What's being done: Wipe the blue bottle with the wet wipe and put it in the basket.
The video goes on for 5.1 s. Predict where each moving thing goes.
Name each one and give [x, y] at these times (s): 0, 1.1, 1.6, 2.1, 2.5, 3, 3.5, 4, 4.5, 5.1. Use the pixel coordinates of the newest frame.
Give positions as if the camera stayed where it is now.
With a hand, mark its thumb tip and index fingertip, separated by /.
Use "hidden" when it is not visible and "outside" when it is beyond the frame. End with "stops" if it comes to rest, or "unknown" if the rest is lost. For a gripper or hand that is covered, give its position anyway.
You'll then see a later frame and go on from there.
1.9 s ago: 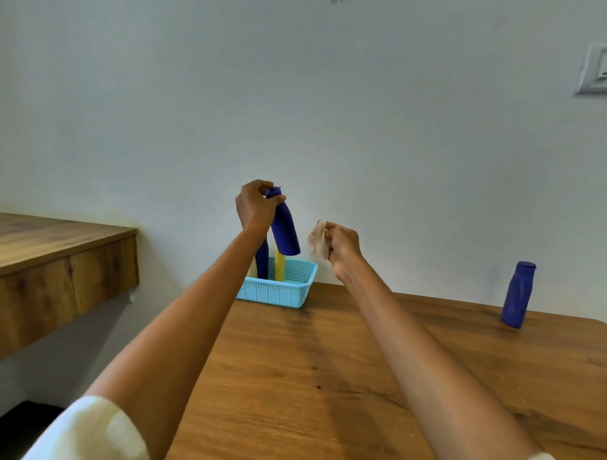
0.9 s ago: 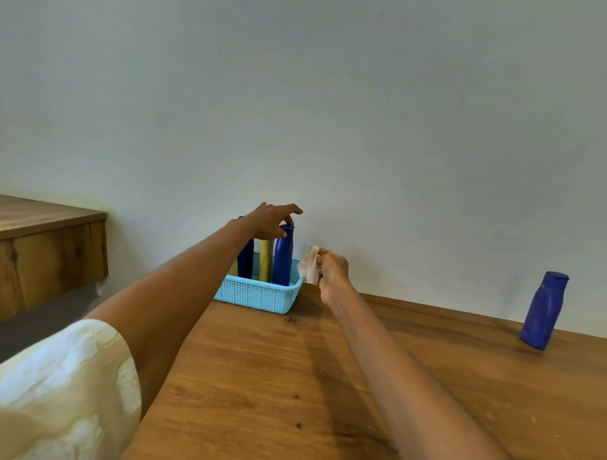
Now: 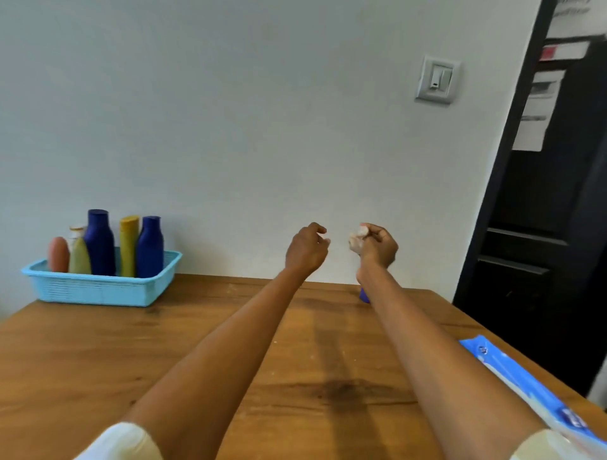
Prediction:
blue plastic bottle: [364, 295] [342, 264] [236, 232] [193, 173] [192, 183] [195, 197] [183, 199] [195, 198] [207, 238] [208, 237]
crumpled white wet wipe: [358, 241] [359, 233] [247, 197] [206, 199] [215, 199] [223, 207] [219, 231] [206, 203] [227, 229] [221, 229]
left hand: [326, 236]/[322, 229] [341, 233]/[332, 223] [243, 198]/[245, 185] [215, 185]/[217, 172] [214, 188]/[214, 174] [204, 186]/[202, 172] [183, 181]/[179, 168] [207, 193]/[208, 180] [210, 201]/[211, 184] [218, 199]/[213, 179]
right hand: [364, 246]/[358, 227] [360, 228]/[361, 216] [253, 195]/[246, 181] [200, 206]/[216, 177] [211, 197]/[236, 172] [212, 213]/[233, 188] [209, 239]/[230, 210] [194, 210]/[227, 182] [225, 209]/[222, 204] [217, 209]/[229, 191]

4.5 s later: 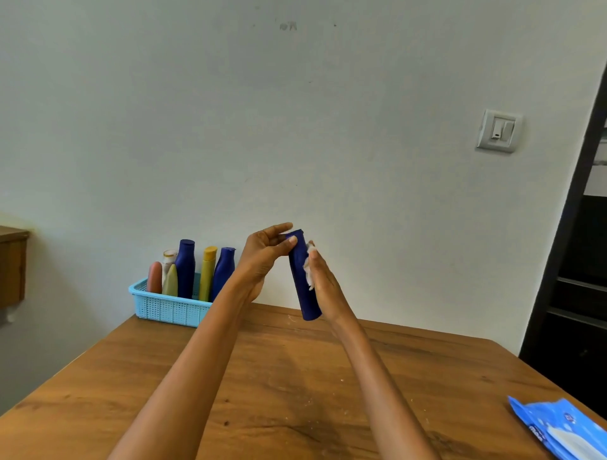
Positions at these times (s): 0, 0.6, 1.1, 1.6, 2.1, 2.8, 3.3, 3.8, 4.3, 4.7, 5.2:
blue plastic bottle: [303, 276] [303, 275] [289, 260] [312, 293] [315, 291] [305, 280] [297, 314] [297, 323] [296, 322] [291, 322] [296, 309]
crumpled white wet wipe: [309, 267] [305, 267] [308, 295] [312, 261] [313, 271] [317, 321] [313, 305] [312, 310] [310, 310] [303, 317] [297, 285]
left hand: [295, 241]/[295, 226] [301, 239]/[297, 222] [276, 231]/[269, 216] [309, 255]/[313, 238] [313, 253]/[308, 238] [300, 249]/[295, 235] [306, 277]/[298, 265] [312, 281]/[304, 276] [302, 289]/[300, 282] [299, 285]/[297, 280] [294, 264]/[293, 264]
right hand: [312, 249]/[303, 243] [307, 250]/[311, 232] [310, 288]/[309, 276] [319, 254]/[313, 247] [319, 258]/[314, 254] [317, 305]/[314, 307] [317, 288]/[311, 296] [318, 288]/[318, 289] [318, 290]/[313, 285] [310, 298]/[305, 298] [303, 290]/[298, 282]

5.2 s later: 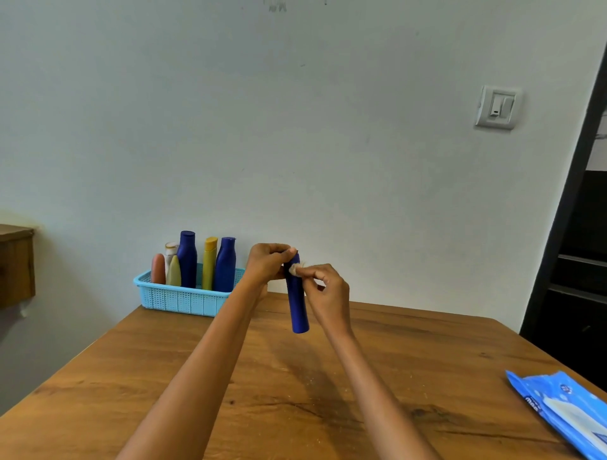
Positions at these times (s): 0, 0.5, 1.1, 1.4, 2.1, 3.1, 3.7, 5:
blue plastic bottle: [296, 294] [302, 288] [302, 285] [291, 270] [313, 287] [309, 282] [290, 268] [312, 302]
crumpled white wet wipe: [295, 270] [294, 258] [292, 256] [292, 277] [307, 243] [311, 266] [291, 269] [318, 267]
left hand: [292, 251]/[291, 250] [294, 247]/[293, 245] [291, 239]/[292, 239] [276, 240]/[275, 238] [300, 243]/[301, 232] [290, 244]/[289, 234] [271, 235]/[267, 226] [314, 260]/[307, 245]
right hand: [301, 275]/[296, 268] [307, 269]/[296, 256] [306, 269]/[294, 250] [302, 284]/[293, 270] [315, 251]/[308, 238] [317, 259]/[304, 268] [297, 263]/[288, 267] [322, 257]/[322, 245]

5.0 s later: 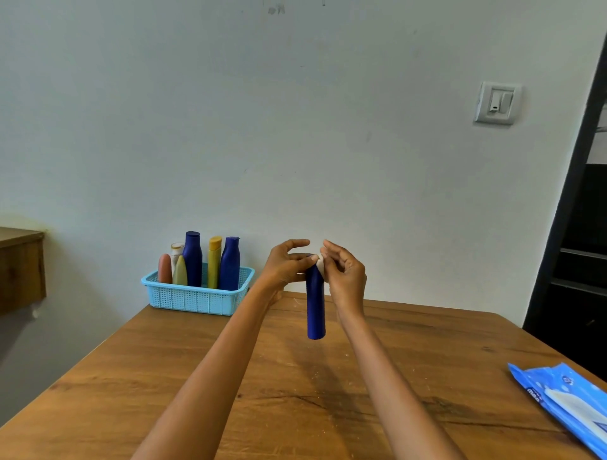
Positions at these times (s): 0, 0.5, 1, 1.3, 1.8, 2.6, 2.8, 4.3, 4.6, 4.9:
blue plastic bottle: [315, 299] [309, 304] [308, 308] [311, 306] [307, 309] [301, 305] [305, 304] [318, 270] [314, 267] [313, 273]
crumpled white wet wipe: [321, 265] [326, 266] [316, 268] [329, 253] [316, 267] [317, 304] [320, 290] [329, 304] [337, 302] [330, 289]
left hand: [316, 257]/[310, 243] [323, 278]/[314, 253] [323, 278]/[314, 249] [328, 278]/[315, 250] [322, 275]/[309, 249] [312, 280]/[305, 268] [317, 271]/[311, 266] [312, 250]/[305, 237] [305, 244]/[297, 232] [313, 250]/[306, 237]
right hand: [324, 254]/[324, 242] [332, 256]/[334, 251] [316, 264]/[317, 266] [330, 251]/[327, 254] [316, 262]/[319, 270] [316, 284]/[310, 287] [318, 273]/[315, 270] [335, 285]/[331, 292] [329, 291]/[337, 282] [327, 283]/[332, 272]

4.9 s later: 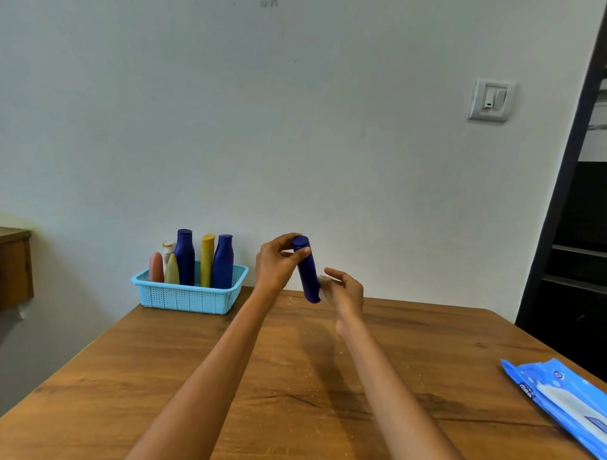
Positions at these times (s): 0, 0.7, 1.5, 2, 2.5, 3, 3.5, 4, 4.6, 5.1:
blue plastic bottle: [307, 270] [304, 298] [306, 302] [307, 300] [307, 299] [308, 301] [304, 297] [304, 303] [306, 302] [302, 300]
crumpled white wet wipe: [324, 286] [323, 282] [320, 272] [331, 276] [321, 295] [314, 283] [324, 310] [314, 289] [322, 277] [320, 297]
left hand: [307, 248]/[300, 235] [309, 267]/[303, 251] [297, 264]/[306, 259] [301, 264]/[305, 257] [304, 265]/[307, 261] [305, 265]/[309, 261] [296, 263]/[298, 258] [305, 270]/[298, 263] [302, 276]/[309, 260] [311, 280]/[308, 260]
right hand: [322, 281]/[327, 270] [324, 277]/[323, 260] [324, 269]/[325, 266] [337, 266]/[331, 263] [324, 285]/[319, 286] [319, 272]/[319, 273] [319, 302]/[319, 288] [310, 281]/[305, 273] [323, 271]/[320, 258] [320, 293]/[314, 286]

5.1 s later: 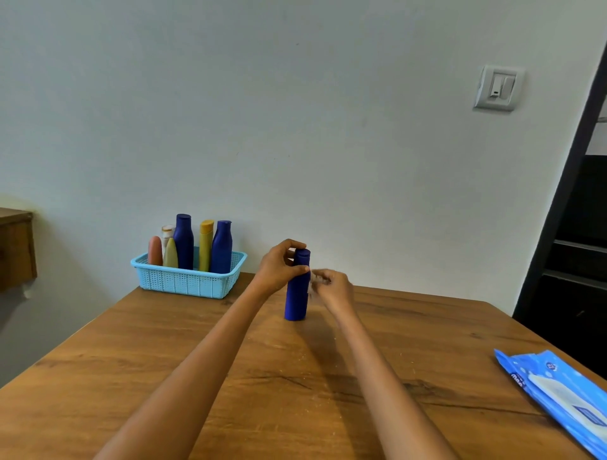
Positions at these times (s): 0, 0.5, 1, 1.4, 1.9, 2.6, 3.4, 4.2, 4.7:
blue plastic bottle: [298, 286] [296, 260] [300, 267] [303, 278] [309, 286] [283, 260] [224, 232] [231, 251] [231, 251]
crumpled white wet wipe: [316, 284] [319, 289] [322, 277] [326, 263] [323, 259] [314, 295] [247, 241] [248, 254] [248, 254]
left hand: [307, 267]/[305, 247] [293, 240]/[284, 221] [298, 245]/[285, 229] [304, 254]/[292, 238] [311, 259]/[299, 245] [272, 233]/[257, 226] [229, 213]/[220, 200] [239, 233]/[238, 219] [233, 233]/[228, 210]
right hand: [316, 279]/[311, 273] [319, 280]/[315, 275] [317, 274]/[317, 266] [325, 261]/[331, 246] [326, 254]/[322, 248] [309, 283]/[311, 281] [246, 226]/[246, 229] [251, 239]/[247, 241] [253, 244]/[256, 238]

